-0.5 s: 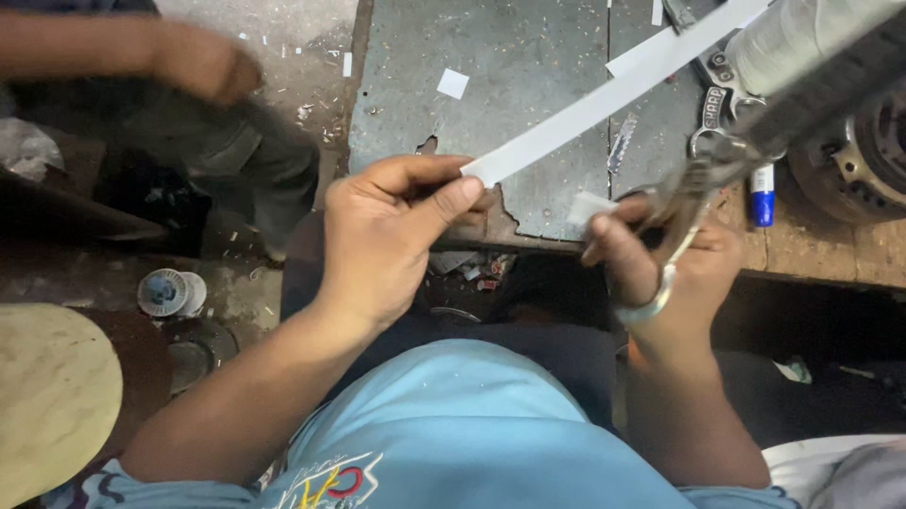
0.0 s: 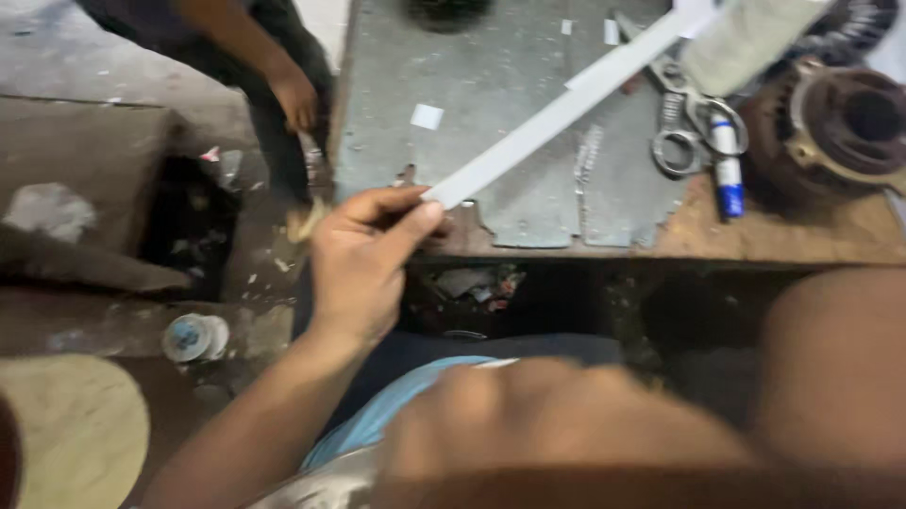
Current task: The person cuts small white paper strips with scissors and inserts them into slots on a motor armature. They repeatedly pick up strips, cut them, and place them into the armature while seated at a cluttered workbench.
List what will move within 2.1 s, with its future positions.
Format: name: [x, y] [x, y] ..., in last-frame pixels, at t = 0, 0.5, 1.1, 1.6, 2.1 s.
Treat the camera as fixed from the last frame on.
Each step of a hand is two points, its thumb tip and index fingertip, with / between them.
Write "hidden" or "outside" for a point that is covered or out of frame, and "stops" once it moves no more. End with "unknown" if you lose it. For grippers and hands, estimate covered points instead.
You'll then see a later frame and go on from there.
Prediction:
long white paper strip: [563, 109] [504, 112] [598, 107] [570, 199] [619, 181]
large metal shears: [328, 484] outside [249, 306] [650, 155] [681, 192]
left hand: [433, 214]/[433, 199] [408, 214]/[407, 198] [462, 211]/[462, 193] [513, 252]/[524, 240] [526, 262]/[533, 248]
right hand: [531, 453]/[535, 417] [476, 430]/[475, 406] [466, 364]/[463, 349] [588, 225]/[600, 232] [601, 231]/[608, 227]

